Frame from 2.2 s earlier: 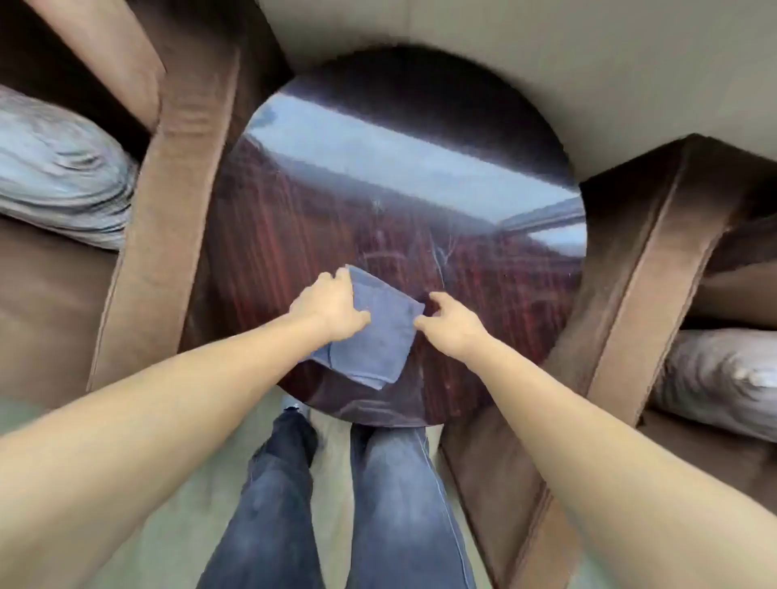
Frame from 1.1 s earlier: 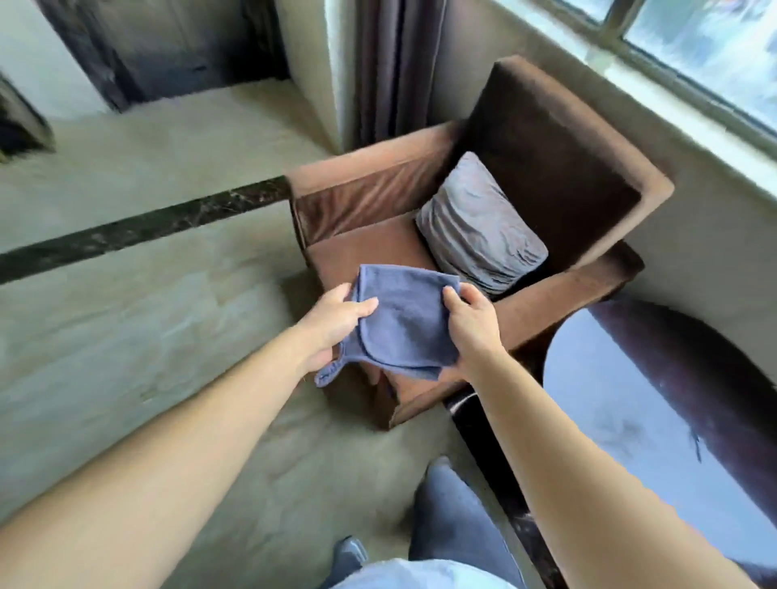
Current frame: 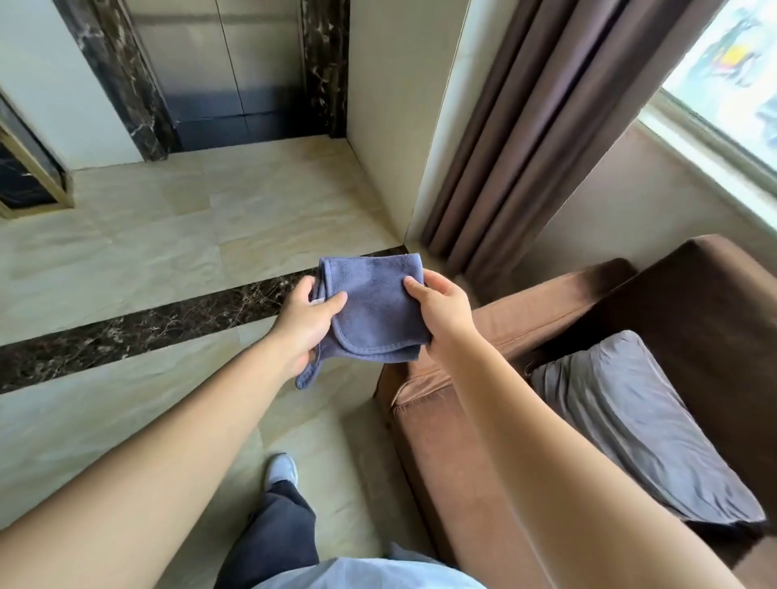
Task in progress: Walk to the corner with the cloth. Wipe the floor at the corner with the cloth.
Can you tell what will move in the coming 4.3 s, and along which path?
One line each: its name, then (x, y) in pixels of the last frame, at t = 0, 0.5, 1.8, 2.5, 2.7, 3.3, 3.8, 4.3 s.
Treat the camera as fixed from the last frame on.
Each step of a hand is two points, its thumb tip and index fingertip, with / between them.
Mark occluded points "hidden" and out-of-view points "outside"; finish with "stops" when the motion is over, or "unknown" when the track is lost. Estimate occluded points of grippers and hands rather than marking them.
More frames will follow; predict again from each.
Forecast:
folded blue-gray cloth: (373, 307) (383, 179) (375, 218) (367, 206) (356, 191) (349, 177) (344, 161) (341, 151)
left hand: (345, 293)/(341, 288) (368, 165)/(362, 162) (350, 215)/(341, 205) (348, 210)/(340, 203) (337, 189)/(331, 182) (332, 181)/(325, 175) (332, 181)/(325, 176) (327, 167)/(322, 165)
right hand: (403, 282)/(396, 277) (408, 172)/(404, 167) (368, 222)/(371, 214) (358, 210)/(360, 201) (347, 194)/(350, 186) (341, 179)/(343, 172) (338, 167)/(336, 160) (335, 156)/(333, 150)

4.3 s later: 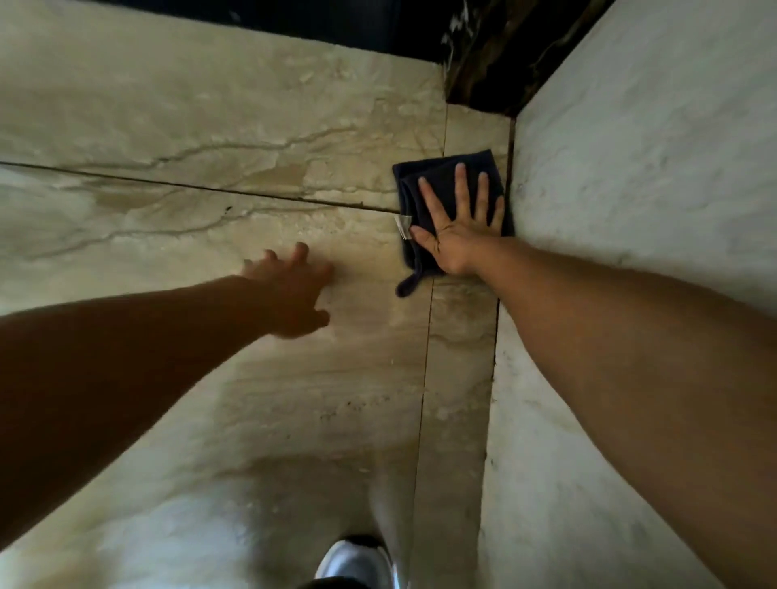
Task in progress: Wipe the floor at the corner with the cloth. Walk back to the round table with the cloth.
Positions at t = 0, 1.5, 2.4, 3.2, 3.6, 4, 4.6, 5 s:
folded blue-gray cloth: (452, 213) outside (392, 110) outside outside (388, 154) (383, 223) (142, 182)
left hand: (336, 311)/(333, 262) (333, 142)/(293, 103) (330, 136)/(287, 85) (331, 155)/(292, 109) (331, 137)/(288, 87) (329, 142)/(290, 87) (349, 228)/(350, 221) (52, 187)/(94, 175)
right hand: (412, 231)/(422, 182) outside (352, 120)/(363, 78) outside outside (340, 166)/(361, 121) (388, 244)/(418, 241) (201, 223)/(208, 176)

